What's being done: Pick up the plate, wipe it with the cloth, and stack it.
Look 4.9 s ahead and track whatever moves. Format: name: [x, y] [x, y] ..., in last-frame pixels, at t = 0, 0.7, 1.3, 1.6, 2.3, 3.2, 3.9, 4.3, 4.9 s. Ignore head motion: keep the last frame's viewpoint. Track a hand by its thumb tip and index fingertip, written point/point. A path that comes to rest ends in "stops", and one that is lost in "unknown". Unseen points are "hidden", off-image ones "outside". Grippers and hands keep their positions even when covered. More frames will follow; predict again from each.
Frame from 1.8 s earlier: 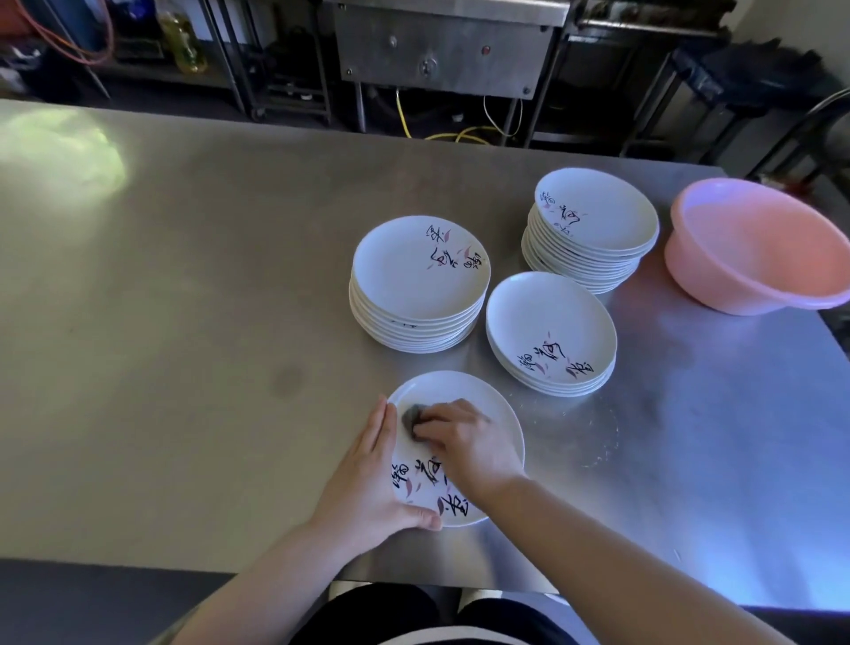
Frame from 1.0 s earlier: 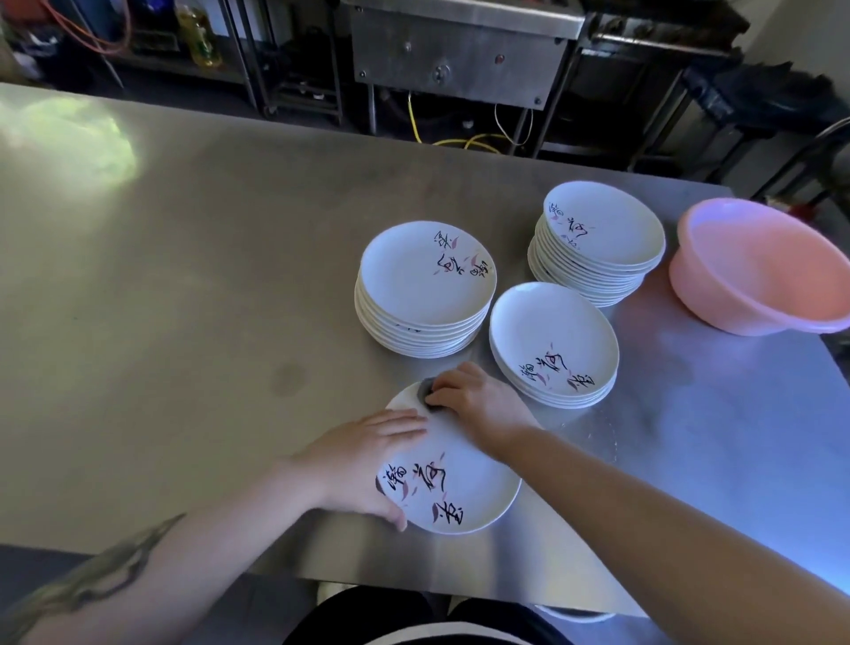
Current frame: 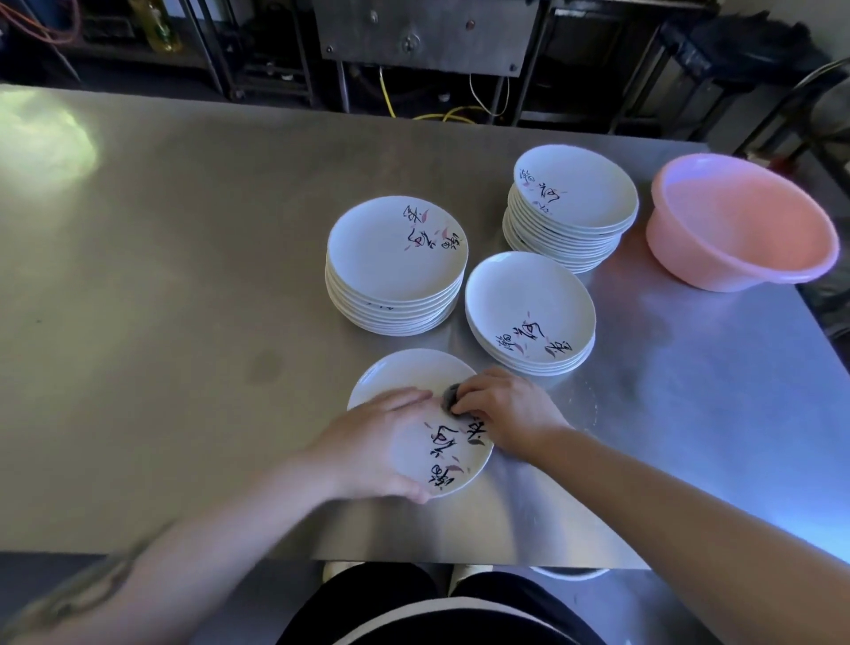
gray cloth: [452, 399] [453, 412] [435, 449] [460, 381] [558, 357] [543, 273] [512, 260] [605, 277] [473, 288]
white plate with calligraphy: [421, 423] [422, 415] [423, 407] [429, 381] [444, 318] [474, 305] [492, 330] [498, 293] [497, 187]
left hand: [430, 494]/[440, 390] [418, 491]/[428, 403] [428, 482]/[429, 403] [428, 396]/[422, 396] [362, 333]/[385, 305] [414, 290]/[428, 283] [473, 306]/[480, 304] [423, 277]/[444, 276] [434, 223]/[447, 225]
right hand: [483, 422]/[455, 414] [479, 423]/[461, 427] [443, 467]/[441, 463] [458, 390]/[459, 386] [535, 260]/[515, 275] [541, 277]/[530, 264] [498, 264]/[486, 251] [579, 225]/[592, 203] [460, 296]/[452, 280]

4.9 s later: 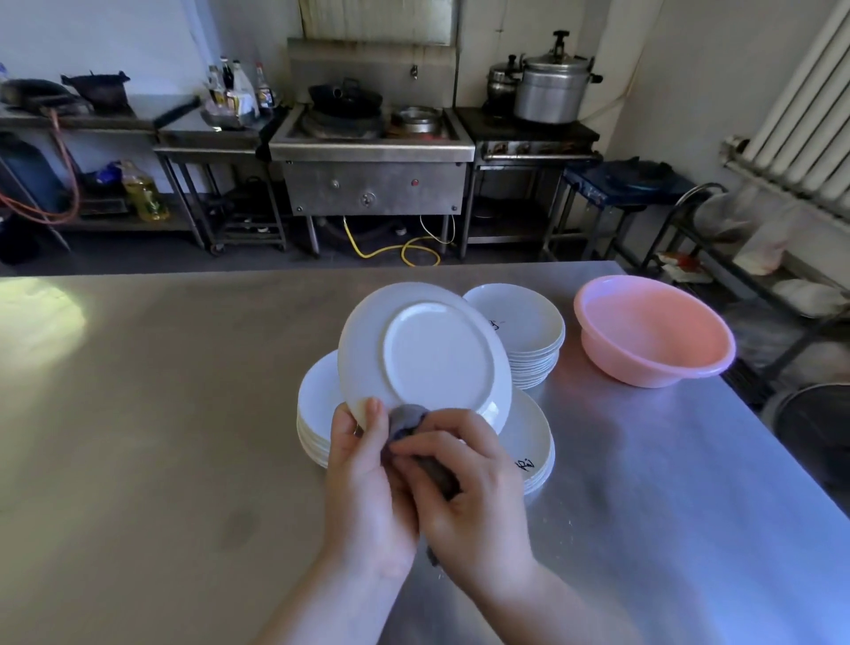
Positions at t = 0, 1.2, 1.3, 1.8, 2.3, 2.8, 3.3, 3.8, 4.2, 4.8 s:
gray cloth: [418, 446] [524, 411] [516, 432] [540, 461] [572, 487] [616, 491] [614, 468] [611, 449] [603, 391] [606, 392]
white plate with calligraphy: [425, 364] [439, 451] [433, 451] [441, 450] [473, 444] [488, 450] [490, 430] stops
left hand: [379, 398]/[390, 397] [417, 436]/[403, 451] [420, 439]/[412, 444] [441, 459]/[420, 411] [433, 458]/[426, 437] [472, 489]/[442, 439] [473, 462]/[451, 421] [491, 426]/[480, 399] [494, 329]/[471, 336] [484, 333]/[467, 322]
right hand: [409, 453]/[399, 443] [495, 385]/[484, 371] [479, 410]/[466, 391] [512, 437]/[508, 439] [544, 460]/[539, 458] [608, 467]/[604, 438] [602, 448]/[602, 418] [597, 426]/[598, 399] [593, 374]/[598, 344] [593, 371]/[603, 340]

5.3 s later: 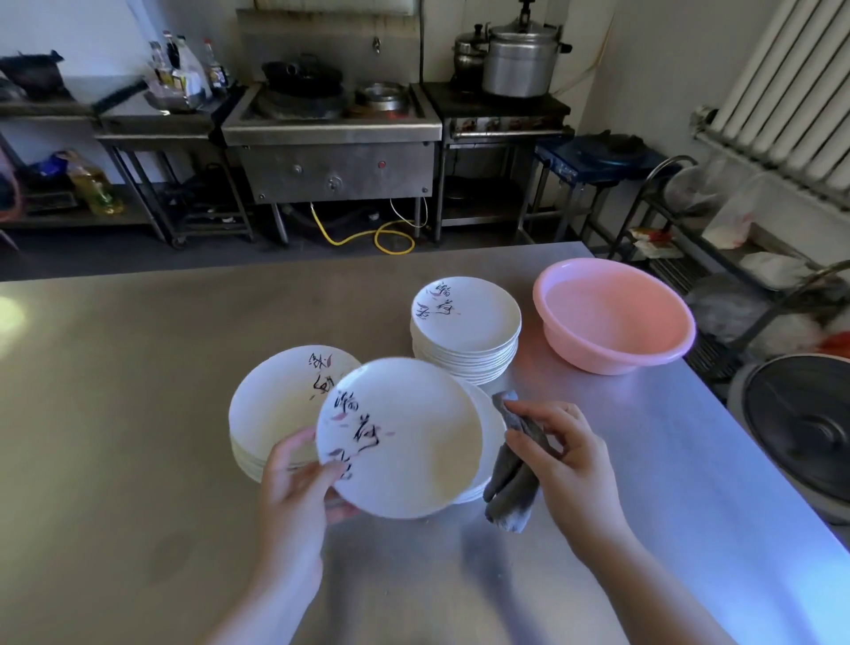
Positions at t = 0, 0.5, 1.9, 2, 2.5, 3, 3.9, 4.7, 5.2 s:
gray cloth: [513, 468] [424, 591] [299, 601] [323, 624] [321, 526] [339, 532] [370, 598] [357, 617] [378, 543]
white plate with calligraphy: [400, 438] [334, 597] [341, 602] [340, 603] [337, 602] [344, 608] [321, 599] [325, 581] [308, 565]
left hand: [342, 468]/[327, 431] [272, 631]/[261, 586] outside/[266, 557] outside/[269, 556] outside/[331, 568] outside/[341, 575] outside/[314, 565] outside/[319, 562] [281, 556]/[294, 558]
right hand: [508, 438]/[505, 408] [429, 570]/[412, 533] [340, 633]/[301, 633] outside [351, 556]/[327, 551] [361, 554]/[347, 555] [394, 620]/[377, 628] [368, 643]/[365, 638] [347, 541]/[348, 542]

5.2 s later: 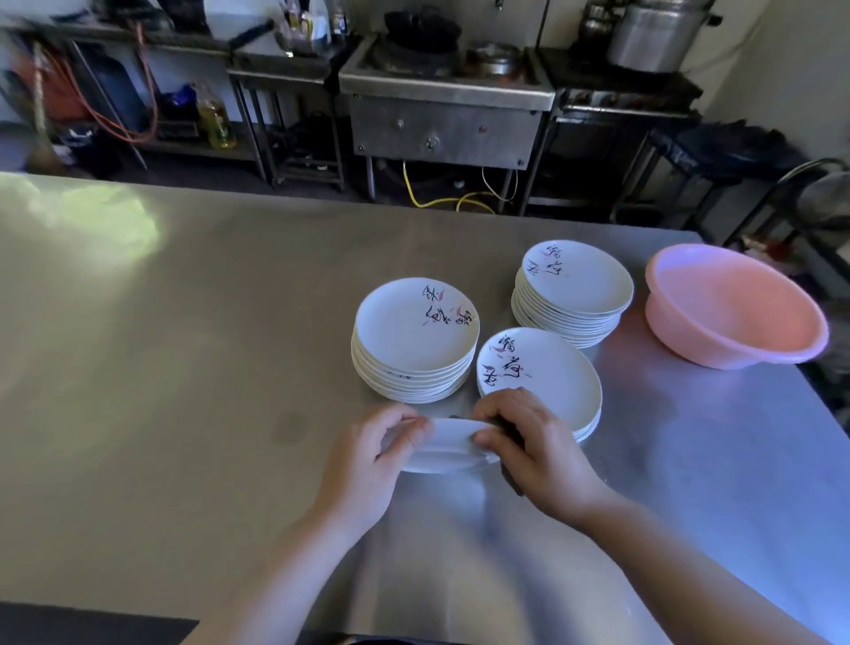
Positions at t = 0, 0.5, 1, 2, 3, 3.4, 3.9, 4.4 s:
gray cloth: [506, 439] [563, 436] [513, 357] [490, 327] [540, 355] [465, 348] [551, 277] [562, 311]
white plate with calligraphy: [441, 443] [459, 397] [459, 392] [479, 398] [457, 298] [467, 301] [488, 338] [488, 331]
left hand: [432, 424]/[432, 433] [407, 406]/[408, 399] [395, 387]/[410, 374] [449, 372]/[468, 363] [395, 313]/[401, 298] [400, 312]/[419, 297] [442, 329]/[446, 325] [440, 326]/[450, 315]
right hand: [478, 431]/[478, 433] [532, 363]/[521, 376] [509, 362]/[494, 342] [487, 327]/[471, 312] [527, 343]/[524, 324] [465, 356]/[454, 339] [537, 273]/[528, 260] [544, 270]/[535, 258]

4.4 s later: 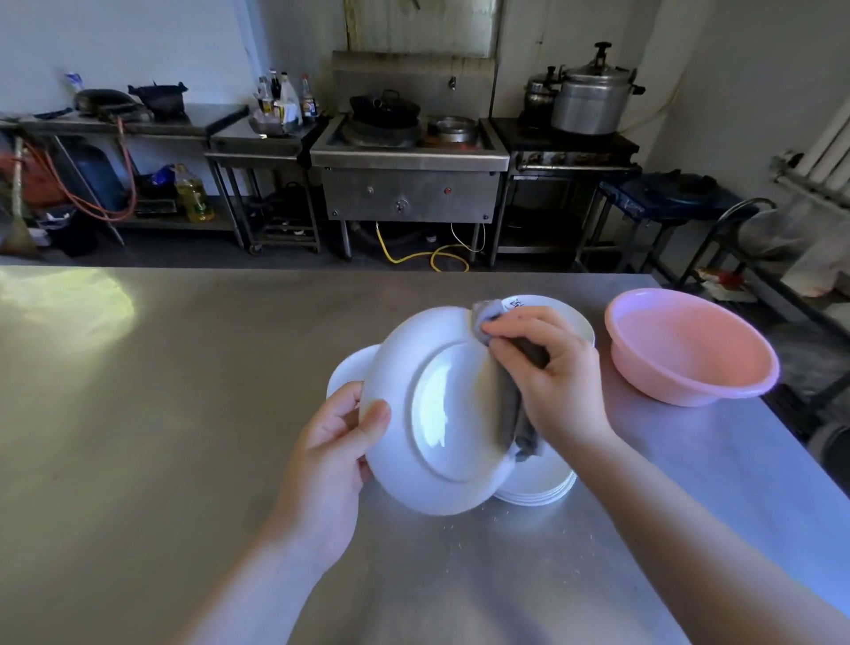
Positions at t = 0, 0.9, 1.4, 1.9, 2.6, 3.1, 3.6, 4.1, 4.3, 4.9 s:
gray cloth: [514, 379] [457, 433] [497, 360] [511, 370] [523, 442] [553, 481] [627, 491] [630, 476] [622, 474] [624, 439]
white plate with calligraphy: [441, 410] [427, 360] [455, 420] [430, 409] [425, 426] [455, 437] [511, 457] [511, 434] [513, 432] [518, 438]
left hand: [394, 408]/[404, 396] [375, 379]/[363, 348] [409, 414]/[411, 384] [399, 408]/[393, 381] [415, 422]/[379, 370] [410, 466]/[385, 429] [487, 485]/[457, 444] [510, 483]/[466, 418] [512, 485]/[477, 412] [532, 402]/[515, 374]
right hand: [493, 341]/[483, 332] [452, 432]/[443, 425] [478, 330]/[473, 324] [490, 335]/[479, 310] [498, 408]/[488, 408] [537, 451]/[530, 441] [622, 463]/[642, 449] [623, 451]/[640, 439] [618, 451]/[635, 437] [616, 414]/[636, 401]

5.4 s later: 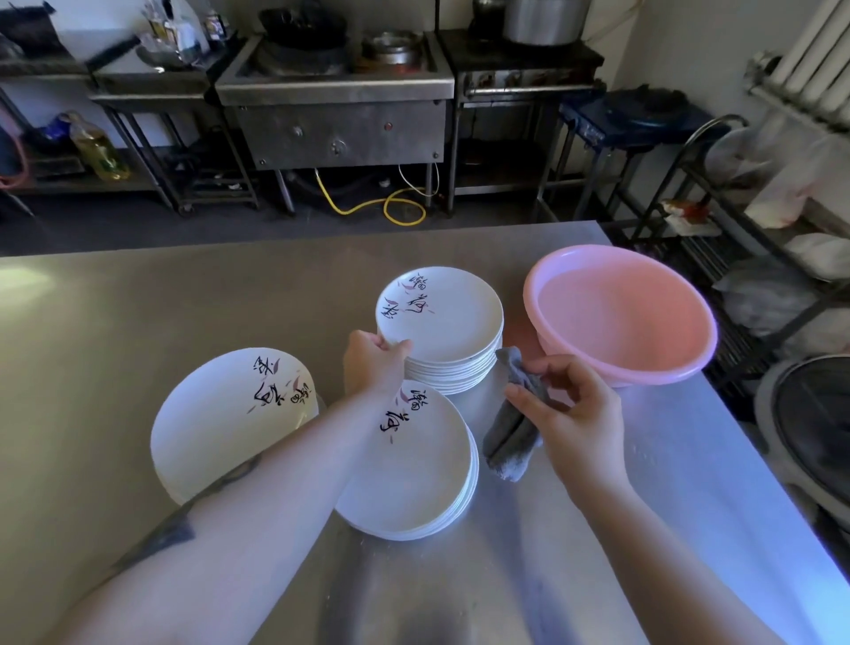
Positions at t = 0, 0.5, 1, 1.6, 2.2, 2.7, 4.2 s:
gray cloth: [515, 422] [516, 438] [467, 523] outside outside [277, 618] [295, 590]
white plate with calligraphy: [440, 314] [436, 305] [332, 413] outside outside outside outside
left hand: [406, 341]/[386, 345] [387, 326]/[385, 317] [256, 465]/[241, 433] outside outside/[151, 606] outside/[151, 606] outside
right hand: [507, 389]/[528, 375] [507, 408]/[530, 395] [481, 495]/[485, 471] outside outside/[267, 631] outside [328, 624]/[295, 622]

